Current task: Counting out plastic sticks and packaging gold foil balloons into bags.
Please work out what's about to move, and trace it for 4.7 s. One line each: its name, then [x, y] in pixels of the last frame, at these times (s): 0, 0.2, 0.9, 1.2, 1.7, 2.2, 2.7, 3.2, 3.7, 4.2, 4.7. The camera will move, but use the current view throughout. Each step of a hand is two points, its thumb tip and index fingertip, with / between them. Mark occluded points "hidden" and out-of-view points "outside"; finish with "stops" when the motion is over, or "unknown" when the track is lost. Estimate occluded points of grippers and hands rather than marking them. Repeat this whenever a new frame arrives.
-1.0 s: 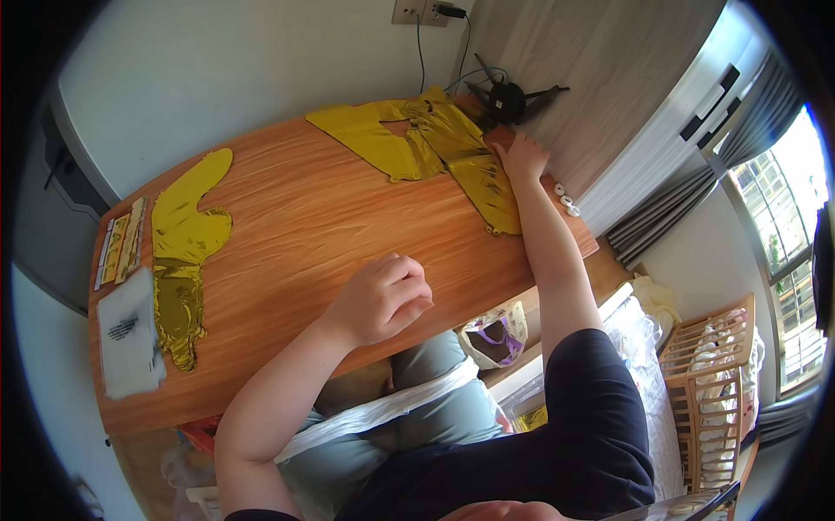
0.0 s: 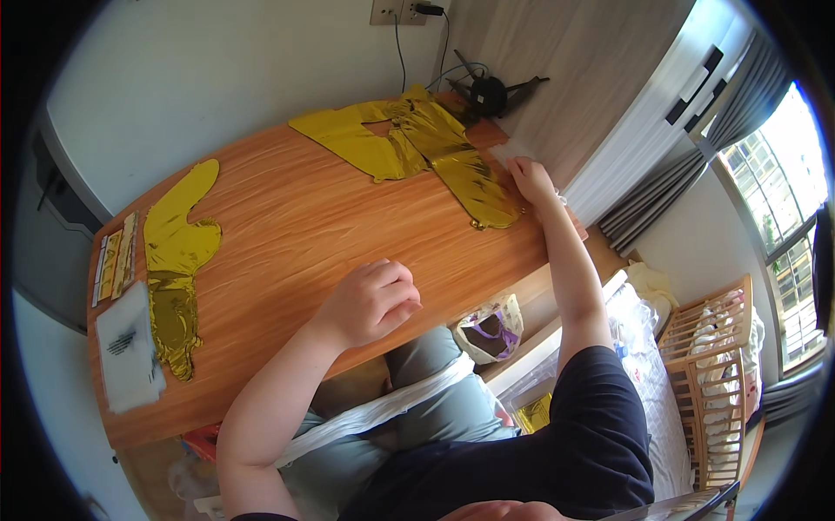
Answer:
gold foil number 4 balloon: [372, 143] [372, 143] [336, 142] [319, 152] [315, 153] [324, 149] [347, 141] [370, 141] stops
black smartphone: hidden hidden hidden hidden hidden hidden hidden [578, 435] [578, 435] [585, 434] [559, 419]
left hand: [415, 307]/[410, 305] [408, 298]/[403, 299] [384, 267]/[384, 262] [370, 260]/[371, 250] [322, 191]/[295, 163] [336, 200]/[313, 170] [346, 177]/[329, 158] [321, 173]/[309, 156] [334, 155]/[331, 134] [417, 283]/[443, 260] [552, 459]/[562, 380]
right hand: [509, 160]/[511, 166] [507, 153]/[510, 160] [348, 189]/[355, 158] [345, 179]/[362, 149] [357, 155]/[375, 146] [384, 139]/[377, 140] [394, 147]/[409, 130] [573, 214]/[583, 204] [582, 460]/[589, 464] [578, 430]/[580, 436] [557, 434]/[571, 420]

